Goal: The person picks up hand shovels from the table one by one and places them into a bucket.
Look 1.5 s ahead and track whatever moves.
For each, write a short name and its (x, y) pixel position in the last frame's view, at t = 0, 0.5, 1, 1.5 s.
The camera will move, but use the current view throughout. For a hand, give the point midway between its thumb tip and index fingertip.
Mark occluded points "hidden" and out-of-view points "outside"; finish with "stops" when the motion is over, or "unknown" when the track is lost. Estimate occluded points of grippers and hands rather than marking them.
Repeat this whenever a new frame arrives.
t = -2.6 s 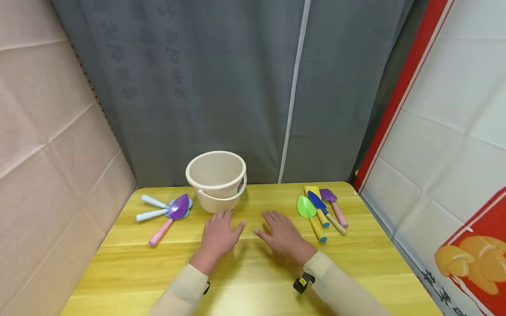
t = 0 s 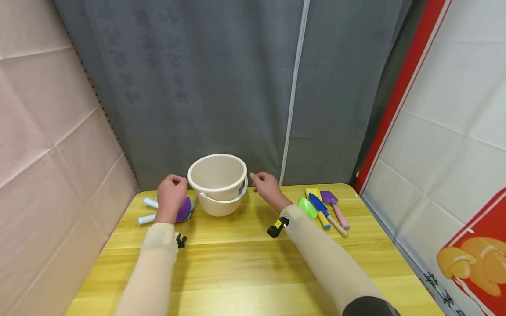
left hand: (180, 181) (184, 173) stops
right hand: (251, 179) (249, 173) (246, 168) (244, 167)

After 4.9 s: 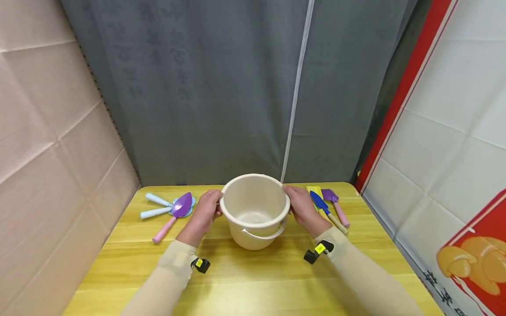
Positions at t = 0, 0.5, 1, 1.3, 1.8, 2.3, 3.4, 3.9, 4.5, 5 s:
left hand: (222, 197) (224, 191) (225, 188) stops
right hand: (281, 190) (281, 188) (281, 186) (281, 186) (283, 192) (300, 204) (319, 225) stops

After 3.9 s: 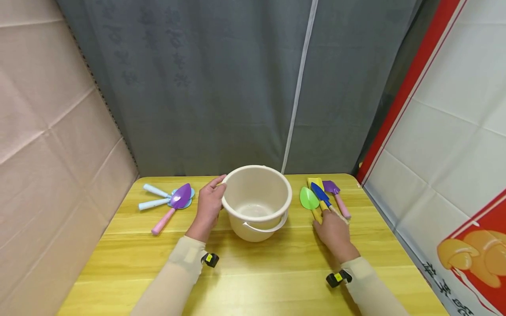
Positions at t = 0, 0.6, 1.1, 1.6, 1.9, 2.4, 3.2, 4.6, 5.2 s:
green shovel with yellow handle: (312, 206) (312, 206) (314, 206) (313, 205) (312, 206) (313, 205) (313, 204) (304, 188) (302, 181)
right hand: (320, 222) (319, 222) (321, 221) (322, 217) (322, 215) (322, 214) (323, 210) (318, 195) (316, 188)

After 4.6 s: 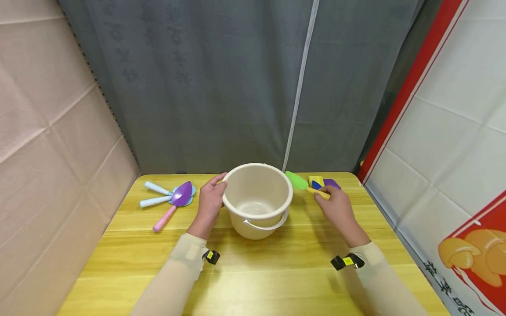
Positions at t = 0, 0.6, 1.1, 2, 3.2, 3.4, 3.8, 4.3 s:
green shovel with yellow handle: (305, 187) (303, 178) (300, 176) (286, 181) (266, 189) (264, 192) (260, 197) (256, 201)
right hand: (319, 193) (317, 187) (314, 185) (302, 188) (282, 194) (279, 196) (274, 200) (270, 202)

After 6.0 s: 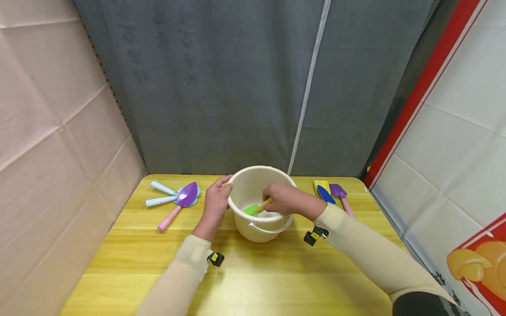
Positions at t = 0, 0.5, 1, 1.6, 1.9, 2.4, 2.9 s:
right hand: (266, 208) (266, 210) (268, 210) (275, 209) (276, 208) (271, 208) (282, 183)

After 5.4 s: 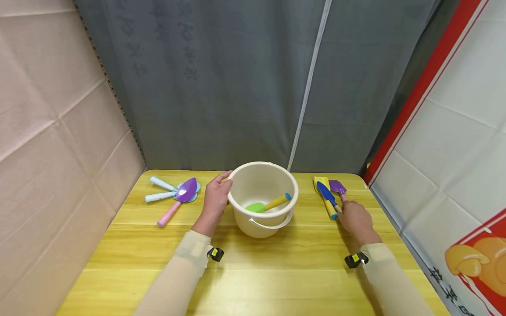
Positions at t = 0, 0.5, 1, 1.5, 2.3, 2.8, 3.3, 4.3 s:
dark blue trowel with wooden handle: (333, 201) (333, 202) (333, 201) (332, 201) (332, 200) (331, 197) (329, 193) (327, 190)
right hand: (343, 210) (344, 215) (343, 213) (340, 211) (344, 207) (344, 206) (342, 203) (338, 199)

